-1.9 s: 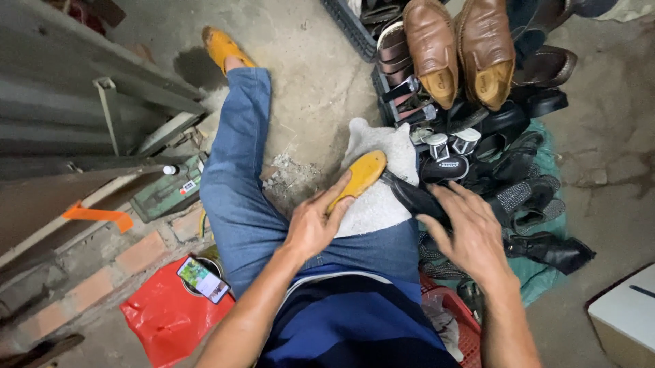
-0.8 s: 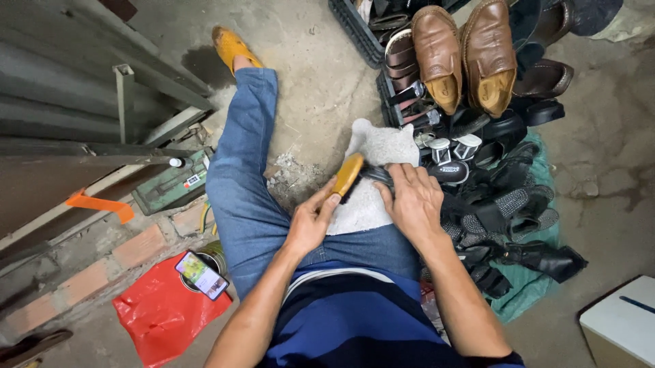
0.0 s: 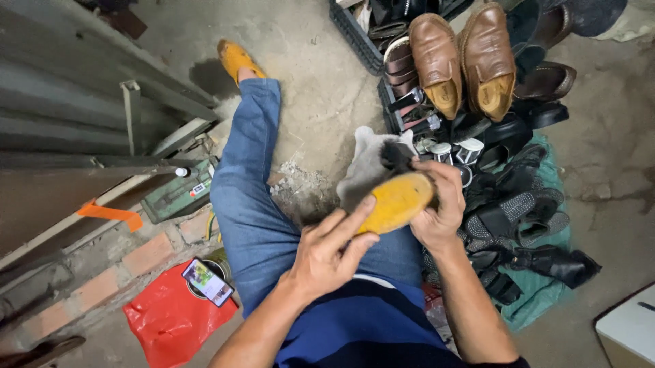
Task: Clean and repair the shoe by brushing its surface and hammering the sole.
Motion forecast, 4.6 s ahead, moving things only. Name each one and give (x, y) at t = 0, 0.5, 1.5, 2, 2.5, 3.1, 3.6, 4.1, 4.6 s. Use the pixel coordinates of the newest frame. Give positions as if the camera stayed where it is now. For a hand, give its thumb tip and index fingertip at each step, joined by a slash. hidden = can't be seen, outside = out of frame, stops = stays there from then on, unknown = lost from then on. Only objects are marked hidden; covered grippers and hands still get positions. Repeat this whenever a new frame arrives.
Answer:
yellow wooden shoe brush: (389, 208) (408, 222) (387, 185) (367, 183) (226, 168) (212, 209) (192, 215) (196, 220) (206, 222)
black shoe: (405, 166) (405, 178) (422, 204) (411, 202) (409, 197) (392, 189) (394, 186) stops
left hand: (375, 236)/(376, 202) (388, 249)/(397, 214) (373, 205)/(378, 186) (356, 208)/(357, 185) (239, 192)/(210, 173) (220, 220)/(226, 225) (200, 218)/(202, 221) (209, 224)/(208, 225) (221, 234)/(225, 232)
right hand: (398, 188)/(417, 175) (413, 203)/(433, 191) (437, 239)/(443, 219) (417, 246)/(427, 222) (412, 233)/(434, 209) (395, 223)/(418, 198) (395, 221)/(418, 198) stops

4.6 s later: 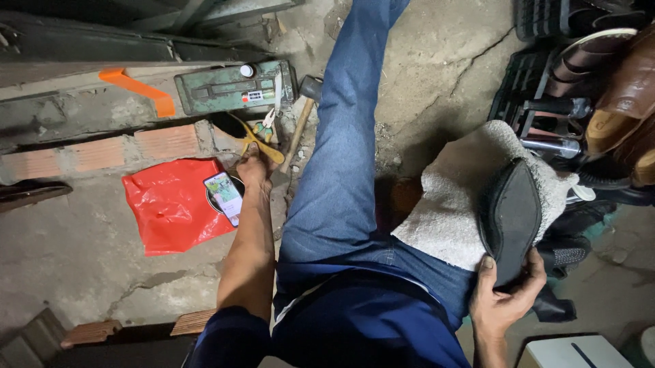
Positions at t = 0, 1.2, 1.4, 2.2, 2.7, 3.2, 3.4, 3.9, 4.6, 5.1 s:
black shoe: (513, 223) (523, 229) (523, 231) (510, 226) (516, 240) (514, 235) (524, 245) (527, 250) (530, 257) (535, 252)
rubber mallet with wooden handle: (304, 112) (304, 112) (304, 112) (324, 131) (455, 241) (456, 232) (473, 241) (462, 206) (457, 182) (465, 202)
left hand: (255, 152)/(260, 150) (305, 141)/(291, 121) (300, 142)/(287, 121) (325, 169)/(321, 160) (466, 268)/(475, 248) (468, 261)/(475, 239) (494, 273)/(510, 253) (483, 239)/(481, 217) (477, 209)/(483, 203) (481, 234)/(482, 203)
right hand: (492, 261)/(533, 253) (498, 266)/(536, 258) (497, 266)/(537, 258) (492, 265)/(534, 256) (486, 273)/(539, 261) (485, 268)/(534, 253) (498, 277)/(549, 261) (511, 284)/(559, 267) (526, 292)/(562, 266) (543, 289)/(574, 261)

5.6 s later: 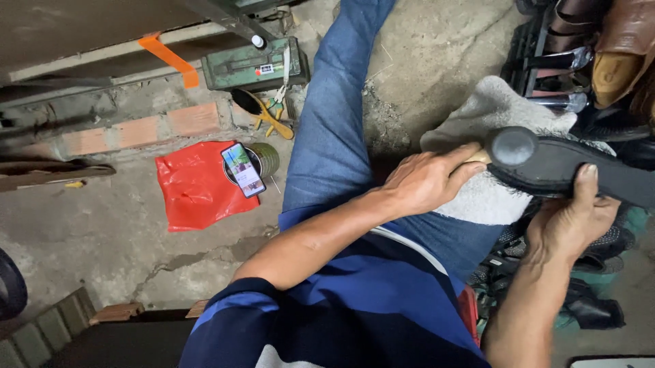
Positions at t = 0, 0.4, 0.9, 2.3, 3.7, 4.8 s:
black shoe: (568, 169) (563, 172) (546, 171) (515, 208) (506, 206) (526, 167)
rubber mallet with wooden handle: (483, 155) (486, 165) (483, 169) (497, 147) (503, 155) (486, 143)
left hand: (480, 169)/(482, 146) (479, 179)/(481, 152) (479, 181)/(487, 160) (492, 161)/(508, 146) (505, 160)/(508, 136) (491, 161)/(492, 142)
right hand: (586, 170)/(614, 154) (572, 167)/(578, 170) (574, 158)/(574, 149) (519, 197)/(549, 158) (504, 193)/(559, 154) (540, 156)/(564, 138)

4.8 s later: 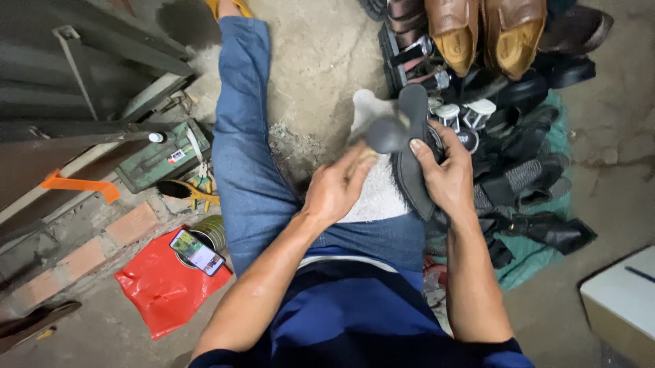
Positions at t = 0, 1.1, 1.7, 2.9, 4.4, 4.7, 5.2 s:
black shoe: (413, 153) (415, 119) (434, 123) (429, 179) (399, 155) stops
rubber mallet with wooden handle: (366, 151) (365, 166) (363, 177) (359, 175) (351, 162) stops
left hand: (376, 165)/(373, 147) (367, 176)/(362, 160) (367, 183)/(368, 170) (365, 185)/(357, 192) (360, 173)/(350, 154) stops
right hand: (417, 141)/(430, 119) (426, 76)/(434, 70) (466, 90)/(477, 90) (449, 198)/(444, 200) (408, 188)/(408, 195) stops

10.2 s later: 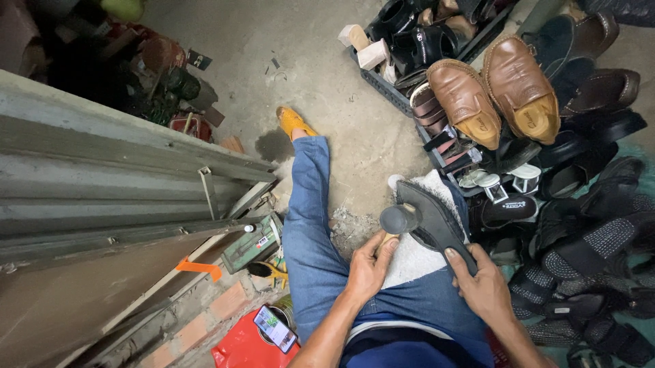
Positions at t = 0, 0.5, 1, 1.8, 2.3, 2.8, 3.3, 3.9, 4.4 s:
black shoe: (437, 224) (435, 225) (437, 213) (446, 218) (446, 190) (446, 183) (456, 180) (496, 226) (484, 226)
rubber mallet with wooden handle: (389, 235) (387, 236) (392, 218) (404, 238) (403, 237) (408, 241) (407, 259) (421, 266) (439, 280)
left hand: (394, 243)/(389, 229) (393, 243)/(392, 230) (395, 226)/(399, 220) (408, 244)/(409, 230) (407, 243)/(397, 255) (412, 249)/(412, 236) (408, 261)/(412, 252) (427, 273)/(422, 264) (441, 290)/(436, 284)
right hand: (451, 253)/(454, 260) (449, 253)/(455, 258) (452, 238)/(454, 250) (430, 199)/(441, 180) (447, 162)/(457, 154) (456, 156)/(467, 150) (472, 156)/(488, 151) (480, 187)/(481, 191) (476, 198)/(477, 203)

